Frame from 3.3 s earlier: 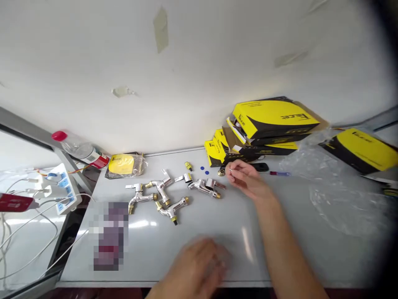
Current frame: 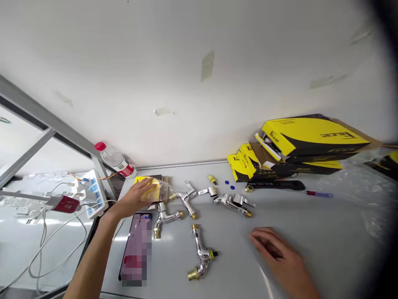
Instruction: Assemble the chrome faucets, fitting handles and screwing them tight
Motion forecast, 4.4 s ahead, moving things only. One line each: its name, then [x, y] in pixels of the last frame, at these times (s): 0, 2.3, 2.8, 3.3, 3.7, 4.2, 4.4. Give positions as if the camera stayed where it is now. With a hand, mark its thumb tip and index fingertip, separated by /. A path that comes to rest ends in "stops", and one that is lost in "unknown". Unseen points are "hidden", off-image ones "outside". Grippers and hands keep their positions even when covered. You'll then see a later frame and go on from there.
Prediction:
flat yellow box with plastic wrap: [151, 189] [148, 181] stops
stack of yellow and black boxes: [298, 149] hidden hidden [347, 150] [258, 153] [255, 155] [255, 155]

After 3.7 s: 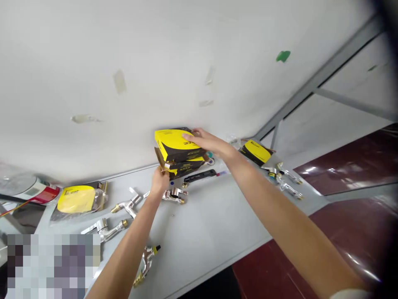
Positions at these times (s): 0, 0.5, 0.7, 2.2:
left hand: [168, 172]/[168, 165] [152, 175]/[151, 148] [142, 189]/[141, 162] outside/[112, 280]
right hand: [183, 135]/[189, 132] [209, 148]/[207, 148] [206, 161]/[206, 162] [200, 160]/[203, 161]

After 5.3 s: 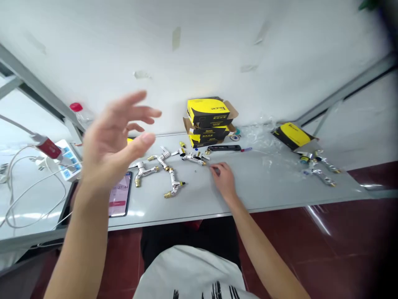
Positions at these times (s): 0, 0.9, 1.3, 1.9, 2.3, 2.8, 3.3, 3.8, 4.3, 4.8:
chrome faucet lever handle: [179, 152] [171, 141] stops
chrome faucet lever handle: [202, 155] [202, 155] [202, 155] [202, 155] [202, 155] [202, 155] [199, 155] [201, 153] [214, 179] [213, 178]
yellow and black valve cartridge: [183, 145] [183, 145] [183, 145] [183, 157] [183, 167] [183, 182] [161, 190] [165, 190] stops
right hand: [212, 168]/[210, 167] [208, 170]/[205, 171] [212, 167]/[209, 168] [210, 168]/[206, 168] [209, 169]/[206, 168] [195, 180]/[191, 175] [198, 157]/[194, 153] [200, 157]/[197, 152] [210, 179]/[209, 173] [211, 179]/[208, 173]

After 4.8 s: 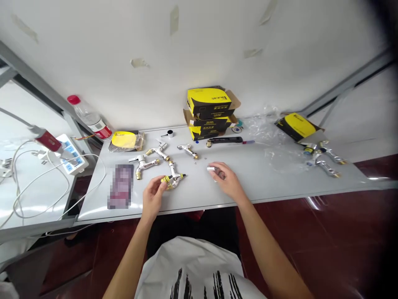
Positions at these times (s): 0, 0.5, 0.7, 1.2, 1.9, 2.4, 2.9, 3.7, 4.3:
chrome faucet body with brass ends: [175, 177] [175, 177] [174, 176] [174, 175] [171, 176] [166, 178] [162, 175] [166, 172] [173, 172]
chrome faucet lever handle: [169, 134] [169, 134] [169, 134] [169, 134] [169, 134] [169, 134] [168, 137] [182, 168] [187, 175]
yellow and black valve cartridge: [166, 179] [190, 186] [203, 175] [208, 162] [213, 146] stops
left hand: [165, 182]/[165, 177] [189, 189]/[189, 184] [182, 184]/[179, 175] [175, 185]/[173, 183] [168, 184]/[168, 182] [164, 183]/[164, 187] [160, 183]/[162, 175] [168, 177]/[173, 180] [177, 180]/[177, 175]
right hand: [211, 171]/[209, 165] [191, 191]/[183, 185] [204, 176]/[201, 172] [198, 149]/[196, 143] [180, 168]/[183, 180] [178, 175]/[180, 183] [168, 142]/[168, 136] [182, 168]/[177, 164] [191, 176]/[180, 169]

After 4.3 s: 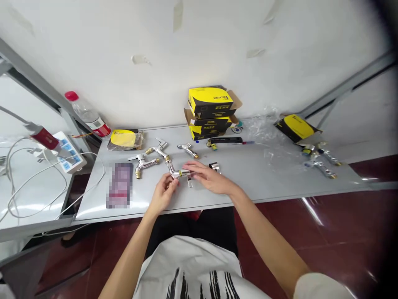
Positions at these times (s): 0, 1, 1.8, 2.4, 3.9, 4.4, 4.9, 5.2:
chrome faucet body with brass ends: [173, 172] [173, 171] [170, 171] [175, 174] [167, 175] [167, 174] [165, 176] [164, 176]
chrome faucet lever handle: [187, 175] [184, 174] [180, 171] [186, 178] [180, 178] [180, 179] [177, 182] [177, 182]
right hand: [192, 176]/[180, 168] [188, 179]/[177, 163] [184, 174]/[175, 162] [184, 178]/[179, 170] [182, 176]/[183, 169] [180, 176]/[182, 171] [176, 180]/[176, 178] [176, 180]/[175, 177]

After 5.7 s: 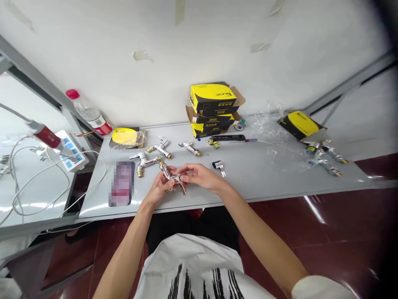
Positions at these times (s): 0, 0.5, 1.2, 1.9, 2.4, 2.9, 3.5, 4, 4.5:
red and blue screwdriver: [248, 140] [248, 140] [230, 155] [209, 174] stops
right hand: [180, 179]/[176, 175] [187, 171]/[180, 171] unknown

